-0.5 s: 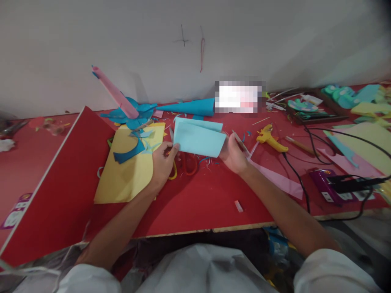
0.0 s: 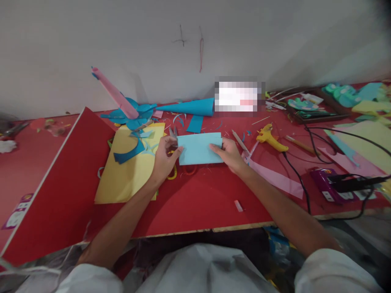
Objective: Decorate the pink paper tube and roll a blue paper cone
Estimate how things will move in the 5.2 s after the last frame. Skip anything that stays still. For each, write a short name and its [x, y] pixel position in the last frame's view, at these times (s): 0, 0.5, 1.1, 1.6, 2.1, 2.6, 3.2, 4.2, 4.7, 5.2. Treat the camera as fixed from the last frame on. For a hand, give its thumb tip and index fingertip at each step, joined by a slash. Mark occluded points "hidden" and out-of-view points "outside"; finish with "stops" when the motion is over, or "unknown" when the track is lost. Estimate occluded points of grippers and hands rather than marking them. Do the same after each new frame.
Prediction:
light blue paper sheet: [200, 149] [200, 154] [200, 155] [200, 155] [198, 161] [204, 174] [207, 161] [205, 160] [202, 165] [200, 165]
left hand: [183, 147]/[175, 142] [182, 150]/[180, 142] [180, 148]/[180, 145] [180, 147]/[179, 144] [181, 148]/[181, 146] [191, 156]/[185, 153] [190, 151]/[183, 156] [185, 150]/[179, 147] [191, 157]/[177, 167] [193, 161]/[183, 169]
right hand: [207, 145]/[210, 146] [209, 144]/[208, 140] [210, 143]/[208, 140] [210, 142]/[209, 139] [208, 149]/[208, 147] [199, 166]/[216, 168] [205, 151]/[220, 157] [204, 151]/[219, 158] [202, 153]/[217, 161] [202, 153]/[213, 162]

